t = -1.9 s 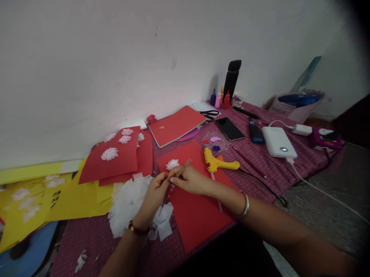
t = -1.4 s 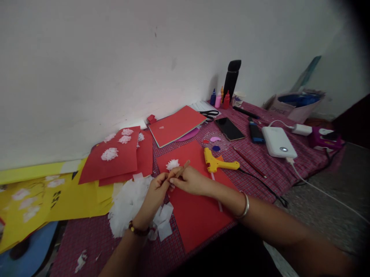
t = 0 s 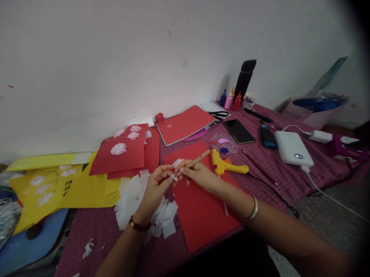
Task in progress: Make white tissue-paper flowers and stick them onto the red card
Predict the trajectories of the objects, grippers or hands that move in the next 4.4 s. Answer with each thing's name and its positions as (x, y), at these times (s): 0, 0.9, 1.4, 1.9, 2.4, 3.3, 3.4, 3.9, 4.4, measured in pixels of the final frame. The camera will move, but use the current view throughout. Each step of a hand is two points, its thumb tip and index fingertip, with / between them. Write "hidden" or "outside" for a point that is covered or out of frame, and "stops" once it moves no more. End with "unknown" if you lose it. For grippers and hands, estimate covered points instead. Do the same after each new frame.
thin wooden stick: (195, 161) (192, 156) (191, 156) (192, 158) (192, 160) (197, 149) (197, 149) (191, 154) (185, 160)
small white tissue-paper piece: (175, 177) (176, 175) (179, 175) (176, 175) (176, 172) (185, 161) (184, 161) (181, 165) hidden
left hand: (173, 177)/(173, 168) (175, 175)/(175, 168) (178, 177)/(176, 168) (177, 176)/(178, 169) (175, 174)/(178, 169) (179, 180)/(184, 171) (177, 178)/(183, 168) (174, 173)/(182, 166) (174, 173)/(179, 170)
right hand: (179, 169)/(177, 172) (179, 171)/(176, 171) (180, 168)/(179, 170) (180, 166)/(180, 173) (179, 168)/(179, 173) (187, 155)/(186, 160) (188, 153)/(187, 158) (184, 160)/(182, 164) (181, 165)/(178, 167)

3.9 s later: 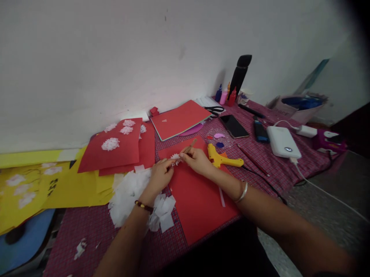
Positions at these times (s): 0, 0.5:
thin wooden stick: (188, 148) (182, 155)

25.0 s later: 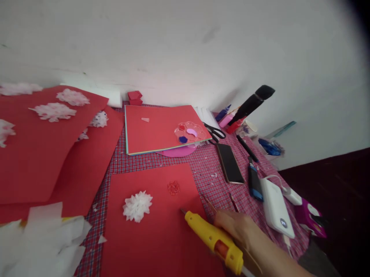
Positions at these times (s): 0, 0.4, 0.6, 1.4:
yellow hot glue gun: (214, 239) (226, 203) (228, 198) (258, 268)
right hand: (215, 237)/(223, 244) (233, 201)/(223, 193) (232, 205)/(226, 188) outside/(161, 273)

